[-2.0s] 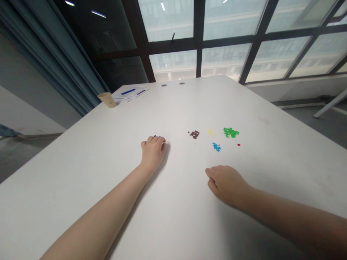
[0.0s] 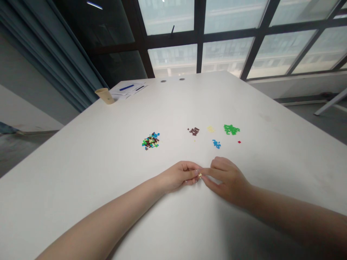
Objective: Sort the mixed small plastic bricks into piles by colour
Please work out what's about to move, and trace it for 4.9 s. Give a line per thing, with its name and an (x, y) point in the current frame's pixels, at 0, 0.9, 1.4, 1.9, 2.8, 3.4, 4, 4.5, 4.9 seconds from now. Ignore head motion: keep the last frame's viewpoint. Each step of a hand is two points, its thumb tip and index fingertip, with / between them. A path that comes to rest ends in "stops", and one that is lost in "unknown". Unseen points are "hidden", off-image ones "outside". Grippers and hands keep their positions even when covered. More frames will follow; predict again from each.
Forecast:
small yellow brick: (200, 175) (215, 129) hidden hidden hidden hidden hidden hidden hidden
small yellow brick: hidden hidden hidden hidden (194, 163) (200, 177) (219, 134) hidden hidden
left hand: (202, 173)/(203, 176) (201, 169)/(203, 172) (173, 149)/(177, 149) (161, 142)/(161, 144) (195, 164)/(196, 165) (202, 178)/(202, 180) (201, 176)/(203, 171) (201, 177)/(203, 173) (179, 149)/(183, 150)
right hand: (204, 176)/(199, 175) (218, 129)/(216, 130) (211, 170)/(211, 176) (210, 186)/(212, 190) (208, 178)/(206, 182) (207, 179)/(204, 180) (220, 133)/(219, 136) (218, 129)/(218, 135) (212, 158)/(213, 163)

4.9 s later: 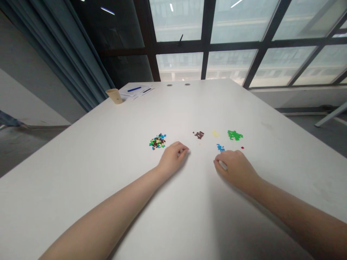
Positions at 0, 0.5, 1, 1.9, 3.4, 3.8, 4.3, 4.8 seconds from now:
small yellow brick: hidden hidden hidden (196, 153) (212, 165) (217, 136) (218, 135) hidden
left hand: (186, 150)/(189, 151) (158, 140)/(163, 142) (165, 142)/(166, 143) (195, 152)/(194, 153) (210, 176)/(211, 172) (209, 177)/(211, 175) (209, 175)/(211, 175) (209, 170)/(208, 171)
right hand: (217, 160)/(218, 165) (215, 177)/(220, 186) (214, 178)/(220, 185) (215, 177)/(219, 185) (217, 164)/(212, 167) (220, 136)/(221, 141) (221, 135)/(219, 138) (225, 139)/(218, 141)

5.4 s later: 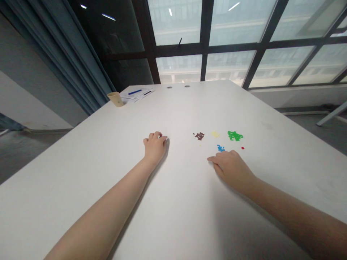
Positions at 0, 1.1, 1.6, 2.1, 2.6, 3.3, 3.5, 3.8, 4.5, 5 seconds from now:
small brown brick: hidden (202, 163) (203, 170) (205, 166) (203, 139) hidden hidden hidden hidden hidden
small blue brick: hidden (174, 149) (174, 149) (174, 149) (174, 149) hidden hidden hidden (200, 163) (202, 166)
left hand: (165, 140)/(168, 138) (202, 163)/(201, 162) (204, 170)/(204, 166) (205, 170)/(205, 163) (208, 175)/(209, 175) (169, 150)/(169, 152) (173, 150)/(172, 153) (177, 150)/(176, 152) (198, 163)/(202, 163) (200, 166)/(201, 168)
right hand: (216, 162)/(209, 162) (207, 190)/(209, 194) (210, 177)/(207, 175) (209, 167)/(206, 167) (204, 138)/(203, 140) (211, 152)/(208, 153) (210, 167)/(207, 169) (208, 172)/(205, 174) (210, 168)/(206, 170) (208, 169)/(205, 167)

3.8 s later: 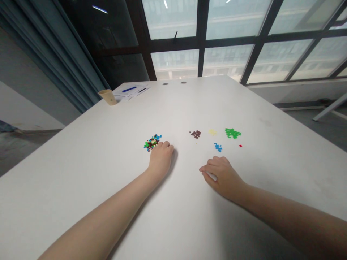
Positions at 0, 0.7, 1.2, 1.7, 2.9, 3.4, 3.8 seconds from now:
small blue brick: hidden (196, 164) (198, 166) (199, 168) (219, 147) hidden hidden
left hand: (172, 149)/(171, 152) (193, 164)/(198, 163) (196, 167)/(197, 169) (197, 170)/(199, 170) (195, 166)/(196, 166) (162, 142)/(162, 144) (169, 143)/(171, 143)
right hand: (205, 172)/(202, 174) (206, 169)/(202, 170) (204, 169)/(201, 167) (203, 170)/(201, 169) (221, 149)/(220, 151) (210, 190)/(212, 194) (209, 190)/(212, 195)

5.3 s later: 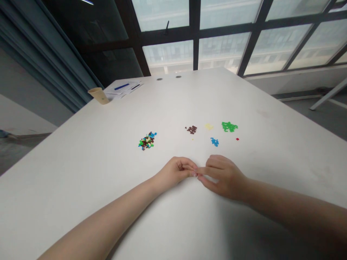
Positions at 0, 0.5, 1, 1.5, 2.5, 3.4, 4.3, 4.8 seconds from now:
small yellow brick: (196, 174) (199, 172) (206, 145) (210, 128) hidden hidden hidden hidden
small yellow brick: hidden hidden hidden hidden hidden (193, 162) (194, 168) (199, 175)
left hand: (198, 174)/(198, 173) (200, 175)/(202, 172) (198, 171)/(200, 162) (197, 173)/(201, 166) (146, 145)/(152, 145) (195, 164)/(195, 163) (194, 171)/(194, 169) (200, 177)/(198, 173)
right hand: (203, 176)/(199, 175) (203, 172)/(200, 174) (211, 145)/(206, 147) (213, 129)/(210, 130) (206, 183)/(203, 188) (205, 186)/(204, 191) (205, 175)/(201, 173) (203, 176)/(201, 177)

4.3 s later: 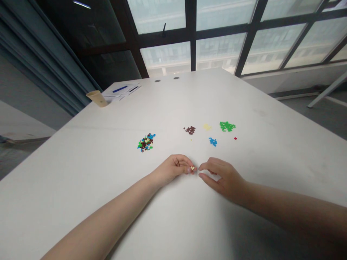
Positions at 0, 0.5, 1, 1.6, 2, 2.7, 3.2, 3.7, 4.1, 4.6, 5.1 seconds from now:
small yellow brick: (192, 168) (197, 174) (198, 173) (215, 128) (211, 129) hidden hidden hidden hidden hidden hidden
small yellow brick: hidden hidden hidden hidden hidden hidden hidden (188, 157) (193, 166) (193, 168) (195, 171)
left hand: (193, 171)/(193, 169) (199, 177)/(197, 173) (199, 174)/(197, 167) (197, 168)/(197, 166) (196, 169)/(197, 167) (146, 142)/(151, 142) (150, 142)/(154, 146) (187, 157)/(190, 155) (196, 169)/(193, 166) (195, 171)/(190, 170) (196, 174)/(192, 172)
right hand: (203, 174)/(199, 173) (202, 175)/(200, 176) (202, 175)/(198, 175) (216, 129)/(215, 130) (211, 129)/(212, 130) (204, 182)/(213, 190) (204, 180)/(213, 188) (204, 180)/(213, 188) (204, 180)/(213, 187) (204, 180)/(212, 186) (204, 175)/(204, 173)

